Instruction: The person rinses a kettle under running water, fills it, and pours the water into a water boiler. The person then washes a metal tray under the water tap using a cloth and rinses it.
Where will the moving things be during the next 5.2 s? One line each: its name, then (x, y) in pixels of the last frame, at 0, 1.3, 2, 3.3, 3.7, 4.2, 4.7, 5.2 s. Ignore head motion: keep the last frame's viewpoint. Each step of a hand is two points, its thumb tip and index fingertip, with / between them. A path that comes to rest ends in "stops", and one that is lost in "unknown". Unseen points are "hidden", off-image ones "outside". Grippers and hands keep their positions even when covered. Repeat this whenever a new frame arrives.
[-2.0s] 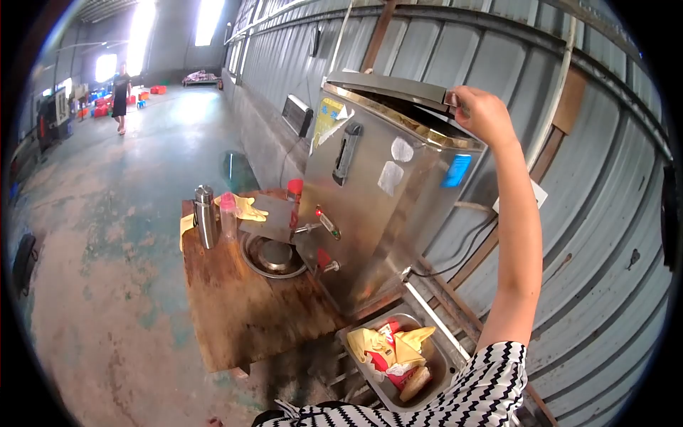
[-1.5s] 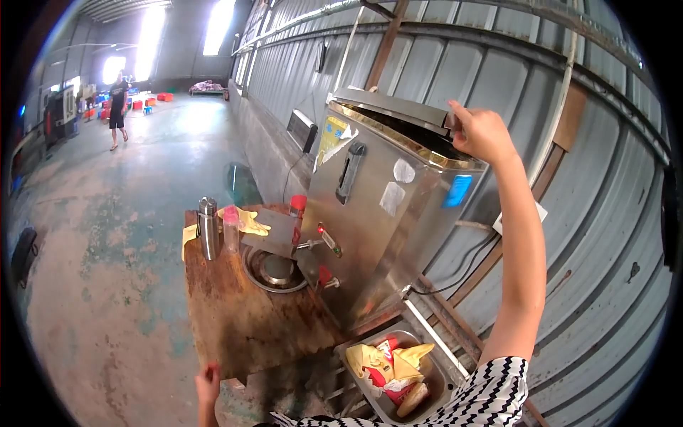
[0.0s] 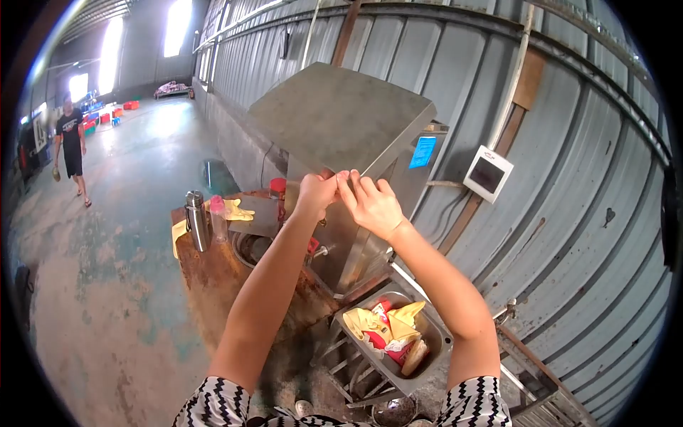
rectangular steel lid (tray): (341, 115) (473, 248) hidden hidden hidden hidden hidden hidden
left hand: (343, 172)/(337, 183) (387, 330)/(390, 303) unknown
right hand: (355, 200)/(348, 176) (499, 361)/(497, 351) unknown

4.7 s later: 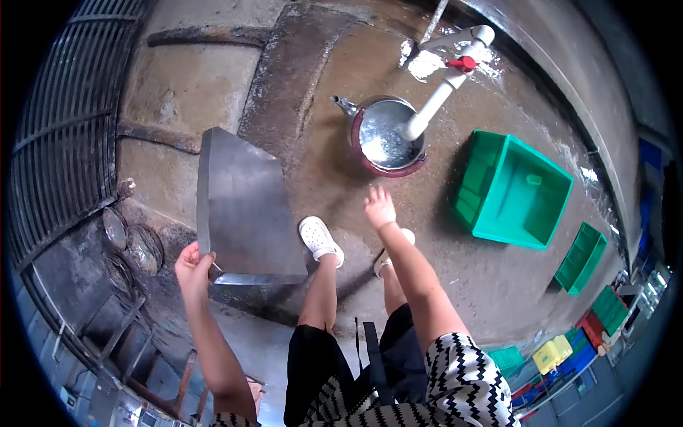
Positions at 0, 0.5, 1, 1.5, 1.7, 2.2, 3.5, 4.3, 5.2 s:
rectangular steel lid (tray): (248, 210) (272, 197) (281, 192) (298, 218) (298, 223) (309, 220) (442, 419) (531, 375) (535, 348)
left hand: (212, 255)/(206, 242) (233, 220)/(219, 217) (234, 208)/(229, 211) (289, 257)/(285, 262) (297, 269)/(293, 274) (298, 266)/(300, 268) (459, 412)/(447, 409) (544, 372)/(538, 369) (546, 354)/(543, 352)
right hand: (368, 204)/(369, 198) (405, 269)/(408, 266) (463, 283)/(464, 285) (430, 315)/(428, 314) (428, 324)/(426, 324) (448, 331)/(445, 330) (441, 415)/(442, 413) (487, 410)/(485, 410) (497, 364)/(497, 361)

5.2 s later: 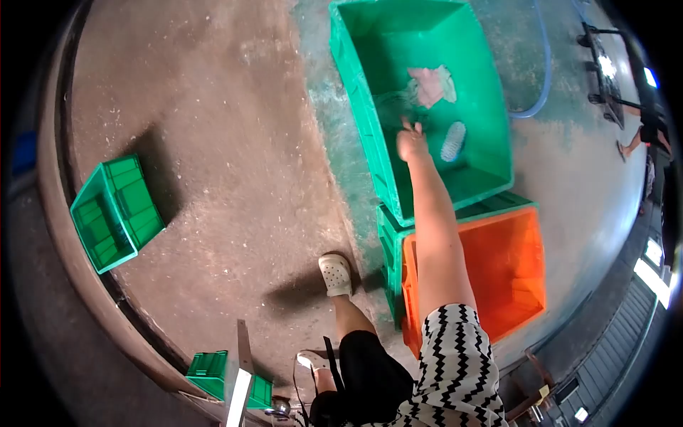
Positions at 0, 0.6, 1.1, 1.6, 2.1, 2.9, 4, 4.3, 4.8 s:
rectangular steel lid (tray): (241, 376) (246, 373) (260, 413) outside outside (267, 411) (256, 402) stops
pale green cloth: (445, 83) (426, 124) (244, 323) outside hidden hidden hidden hidden hidden
left hand: (224, 398)/(231, 399) (221, 418)/(228, 412) outside outside outside outside (284, 417)/(287, 416) (278, 421)/(279, 420) (279, 421)/(279, 421)
right hand: (402, 142)/(397, 136) (446, 146)/(446, 133) (243, 380)/(242, 374) outside outside outside (262, 425)/(260, 424) stops

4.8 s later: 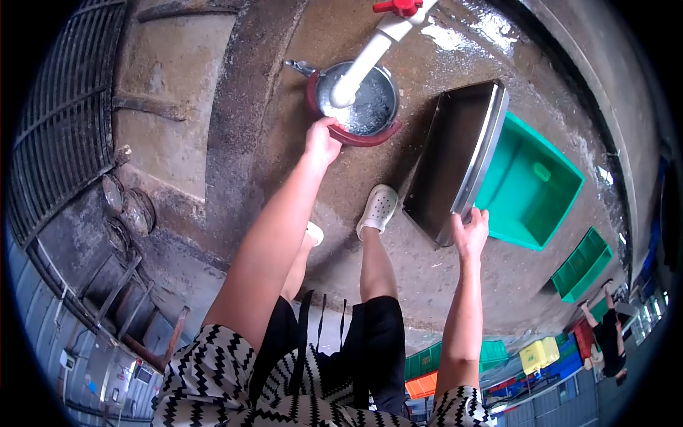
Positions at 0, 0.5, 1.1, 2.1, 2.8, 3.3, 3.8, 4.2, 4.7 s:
rectangular steel lid (tray): (456, 160) (456, 161) (454, 159) (450, 145) (450, 145) (450, 145) (450, 145) hidden hidden
steel kettle with dark red handle: (354, 102) (355, 106) (353, 105) (354, 105) (339, 106) (334, 107) (294, 159) (155, 365) (136, 395)
left hand: (333, 116)/(334, 117) (332, 115)/(330, 120) (333, 116)/(330, 118) (329, 123)/(331, 124) (247, 275)/(250, 264) (314, 357)/(315, 354) (303, 361)/(304, 359) (200, 357)/(203, 350) (150, 391)/(147, 385)
right hand: (456, 215)/(468, 216) (457, 214)/(469, 215) (462, 213)/(472, 215) (444, 195)/(455, 183) (314, 160)/(319, 132) (315, 138)/(334, 123) (267, 180)/(277, 163) (143, 376)/(142, 375) (133, 415)/(133, 413)

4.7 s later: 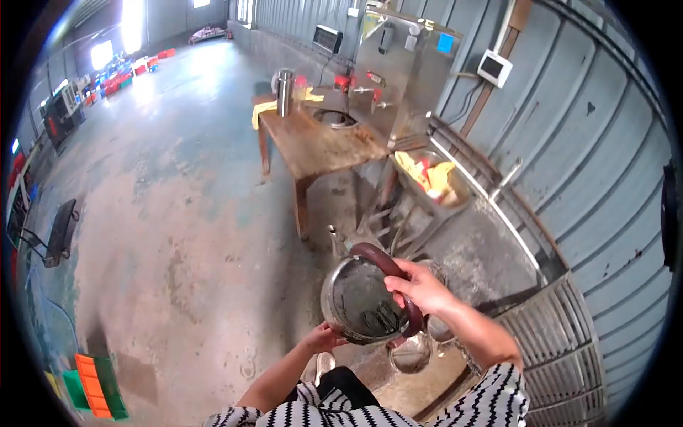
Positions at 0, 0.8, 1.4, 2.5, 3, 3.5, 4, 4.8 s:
steel kettle with dark red handle: (368, 298) (377, 50) outside outside outside (399, 3) outside (348, 197)
left hand: (331, 329)/(341, 324) (361, 63)/(354, 54) outside outside outside outside outside (318, 258)/(321, 251)
right hand: (387, 282)/(382, 274) outside outside outside outside outside outside (341, 329)/(353, 337)

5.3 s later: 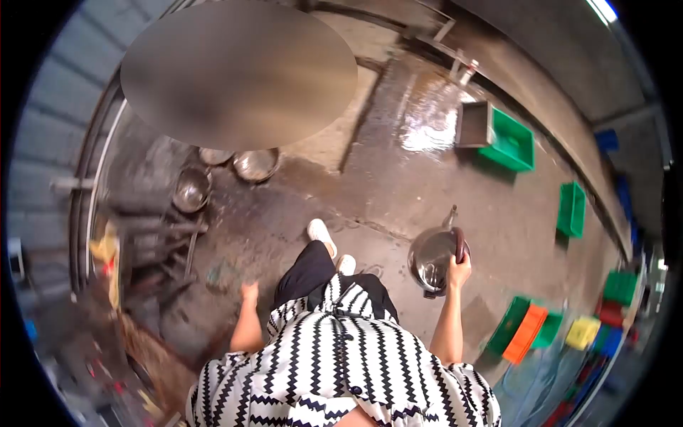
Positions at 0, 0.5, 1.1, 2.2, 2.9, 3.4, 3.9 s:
rectangular steel lid (tray): (474, 125) (474, 125) (474, 125) (474, 125) (474, 125) (474, 125) (467, 146)
steel kettle with dark red handle: (438, 259) (421, 270) (116, 297) (84, 284) (88, 278) hidden hidden
left hand: (257, 280)/(247, 279) (293, 221)/(287, 207) (268, 226)/(258, 217) (87, 298)/(85, 298) (298, 229)/(290, 214) (435, 166)/(429, 160) (456, 171)/(456, 179)
right hand: (454, 255)/(462, 250) (457, 274)/(465, 272) (260, 244)/(254, 214) (312, 256)/(322, 255) (460, 278)/(470, 269) (496, 193)/(501, 190) (482, 165)/(483, 156)

